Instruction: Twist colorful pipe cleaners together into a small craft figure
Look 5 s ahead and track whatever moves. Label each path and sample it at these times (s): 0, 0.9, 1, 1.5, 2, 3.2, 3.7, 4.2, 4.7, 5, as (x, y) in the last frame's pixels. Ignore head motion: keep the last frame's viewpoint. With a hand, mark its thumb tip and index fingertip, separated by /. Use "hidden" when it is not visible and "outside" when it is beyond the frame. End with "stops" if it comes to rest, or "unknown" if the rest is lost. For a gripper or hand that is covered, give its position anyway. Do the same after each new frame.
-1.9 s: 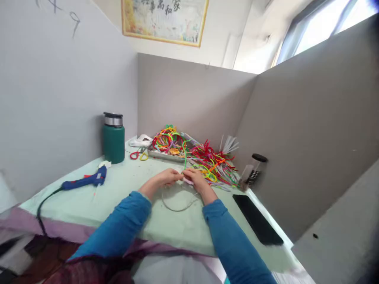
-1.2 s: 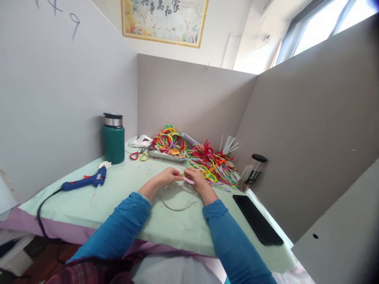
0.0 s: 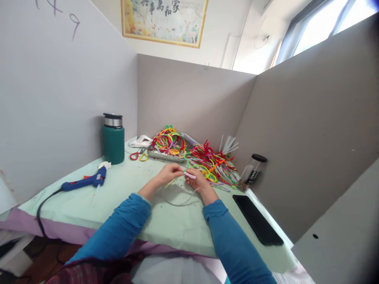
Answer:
green pipe cleaner: (188, 163) (187, 163) (187, 163) (186, 161) (191, 163) (200, 170) (211, 179) (213, 183) stops
thin white hoop: (180, 190) (180, 186) (180, 186) (179, 181) (176, 182) (176, 183) (177, 184) stops
left hand: (185, 174)/(182, 175) (182, 170)/(183, 170) (182, 169)/(182, 170) (181, 165)/(178, 167) (181, 168)/(178, 169) (181, 174)/(177, 176) (184, 175)/(178, 177) (183, 175)/(179, 176) (182, 177)/(180, 172) (180, 175)/(181, 173)

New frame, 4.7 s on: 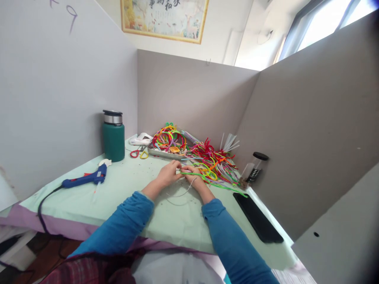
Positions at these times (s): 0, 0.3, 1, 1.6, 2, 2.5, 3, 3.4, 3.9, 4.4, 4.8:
green pipe cleaner: (212, 183) (211, 181) (165, 189) (165, 190) (159, 187) (146, 167) (149, 181) (160, 193) (161, 193) (162, 189) (156, 160)

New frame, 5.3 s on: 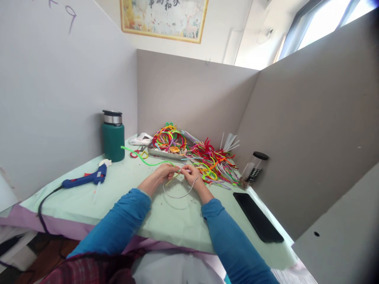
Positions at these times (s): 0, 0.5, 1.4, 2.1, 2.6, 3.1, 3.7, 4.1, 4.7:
green pipe cleaner: (146, 163) (148, 174) (170, 147) (155, 177) (154, 187) (162, 202) (161, 205) (164, 206) (167, 202)

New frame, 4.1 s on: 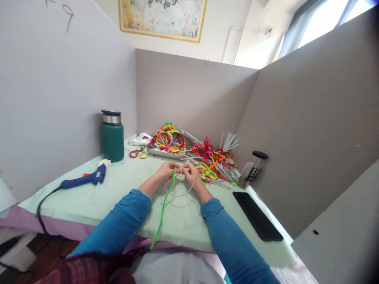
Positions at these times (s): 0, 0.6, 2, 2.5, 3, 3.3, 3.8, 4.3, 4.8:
green pipe cleaner: (163, 206) (167, 202) (168, 205) (202, 196) (185, 185) (177, 148) (185, 138) (194, 142) (180, 139)

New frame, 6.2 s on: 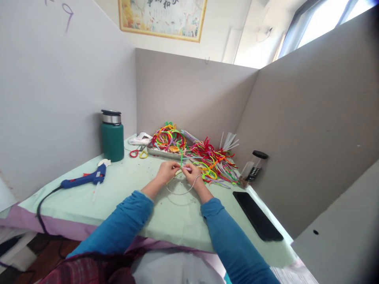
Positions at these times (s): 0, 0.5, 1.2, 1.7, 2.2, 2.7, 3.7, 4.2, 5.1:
green pipe cleaner: (181, 152) (186, 158) (185, 156) (186, 158) (200, 156) (203, 164) (202, 162) (199, 151) (168, 160)
right hand: (183, 169)/(183, 170) (182, 169)/(183, 170) (182, 168)/(185, 160) (184, 165)/(182, 171) (182, 166)/(183, 171) (180, 169)/(181, 175) (180, 168)/(182, 176) (181, 169)/(178, 168) (180, 170)/(179, 169)

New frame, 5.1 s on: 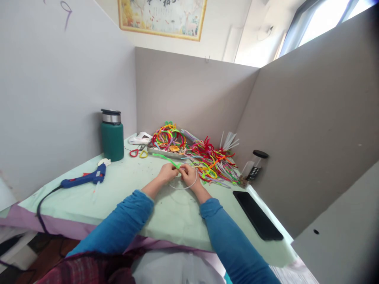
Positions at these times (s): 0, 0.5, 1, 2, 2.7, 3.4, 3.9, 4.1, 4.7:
green pipe cleaner: (168, 159) (186, 178) (185, 144) (192, 149) (190, 149) (188, 145) (188, 155) (188, 158) (190, 159)

